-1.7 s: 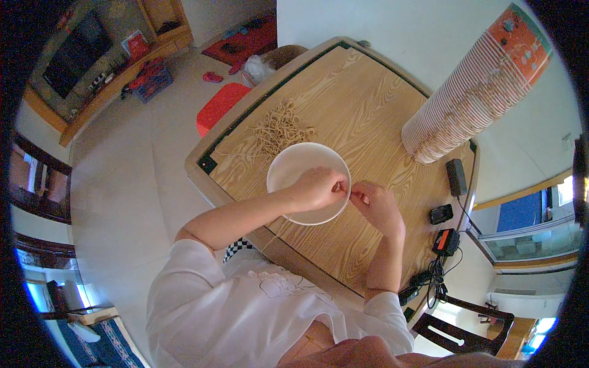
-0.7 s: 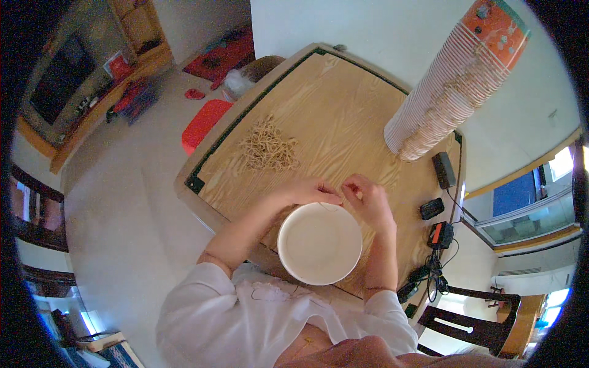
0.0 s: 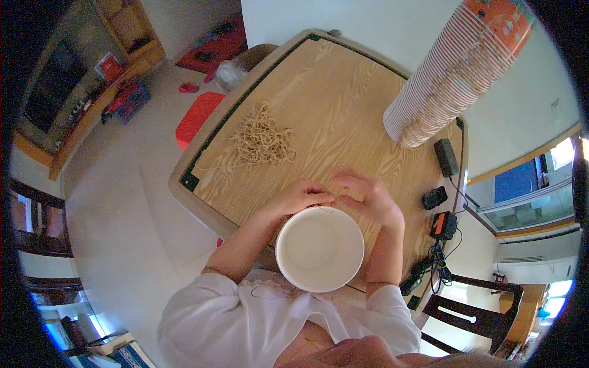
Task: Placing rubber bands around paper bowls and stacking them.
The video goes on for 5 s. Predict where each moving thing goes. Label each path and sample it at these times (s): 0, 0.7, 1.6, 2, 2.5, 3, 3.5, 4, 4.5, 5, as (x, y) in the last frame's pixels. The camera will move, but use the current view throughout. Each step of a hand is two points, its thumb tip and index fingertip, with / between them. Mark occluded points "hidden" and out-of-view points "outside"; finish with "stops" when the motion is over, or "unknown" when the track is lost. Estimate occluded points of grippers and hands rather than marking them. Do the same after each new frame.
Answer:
left hand: (332, 199)/(333, 202) (330, 200)/(330, 204) (331, 198)/(329, 203) (326, 197)/(324, 201) (316, 200)/(322, 201) (322, 204)/(326, 199) (327, 191)/(329, 199) (329, 194)/(333, 191) (330, 197)/(331, 195) (326, 193)/(327, 191)
right hand: (340, 193)/(336, 182) (340, 195)/(338, 188) (349, 191)/(349, 187) (347, 187)/(350, 187) (333, 189)/(336, 186) (336, 193)/(336, 189) (338, 199)/(338, 196) (342, 197)/(344, 192) (341, 196)/(341, 186) (341, 196)/(339, 189)

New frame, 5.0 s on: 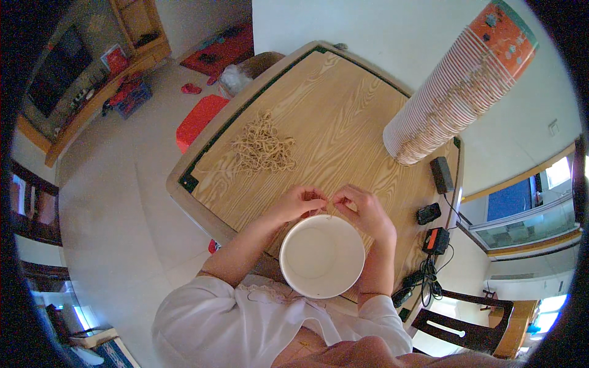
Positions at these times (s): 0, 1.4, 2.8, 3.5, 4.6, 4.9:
right hand: (338, 207)/(337, 200) (327, 211)/(326, 211) (330, 208)/(331, 209) (332, 204)/(331, 206) stops

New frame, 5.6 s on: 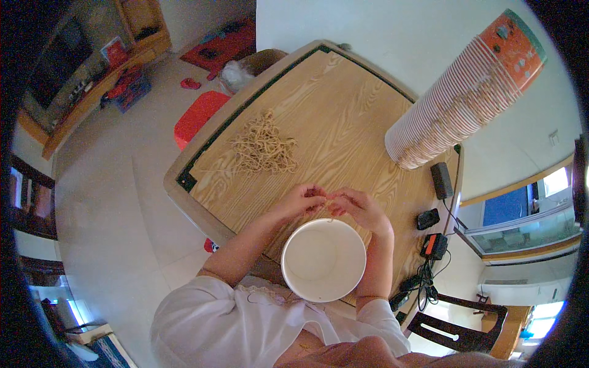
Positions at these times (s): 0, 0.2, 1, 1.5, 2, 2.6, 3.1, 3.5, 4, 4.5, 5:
white paper bowl: (323, 260) (324, 260) (322, 264) (322, 270) (321, 274) (335, 233) (298, 226) (301, 232) (301, 232) (302, 221) (305, 211)
piece of tan twine: (329, 201) (328, 204) (324, 214) (326, 215) (320, 219) (296, 176) (259, 197) (269, 187) (316, 211) (337, 306) (299, 276)
left hand: (325, 200)/(325, 199) (325, 198)/(326, 195) (320, 205)/(318, 204) (319, 213)/(317, 211) (317, 215)/(315, 213) (269, 164)/(280, 165) (246, 205)/(252, 190) (264, 192)/(265, 189) (310, 208)/(305, 216) (267, 256)/(277, 248) (272, 262)/(271, 251)
right hand: (338, 198)/(330, 198) (335, 200)/(328, 203) (337, 217)/(331, 220) (341, 223)/(332, 214) (334, 245)/(326, 230) (362, 208)/(360, 203) (343, 252)/(339, 245) (320, 200)/(328, 190) (322, 227)/(323, 213) (395, 330)/(381, 331) (335, 305)/(325, 298)

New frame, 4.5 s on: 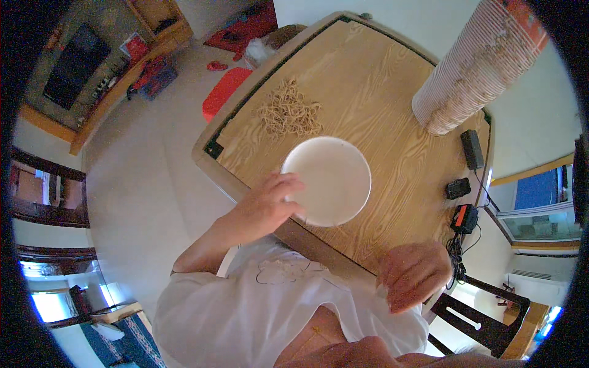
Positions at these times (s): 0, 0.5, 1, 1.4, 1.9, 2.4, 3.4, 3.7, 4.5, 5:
white paper bowl: (326, 181) (330, 174) stops
piece of tan twine: (354, 267) (320, 237) (320, 233) (318, 230) (312, 226) (313, 223) (350, 158) (364, 142) stops
left hand: (290, 217)/(300, 208) (295, 226)/(296, 214) (307, 213)/(305, 211) (305, 212)/(306, 210) (307, 208)/(307, 209) (311, 213)/(310, 213) (353, 164)/(359, 143) (360, 145)/(355, 143) (349, 147)/(347, 145) (357, 144)/(354, 141)
right hand: (415, 301)/(400, 301) (354, 269)/(344, 259) (347, 259)/(341, 249) (334, 248)/(334, 241) (325, 241)/(323, 239) (328, 239)/(326, 237) (355, 165)/(359, 157) (371, 148)/(374, 140) (370, 147)/(367, 137) (367, 146)/(366, 143)

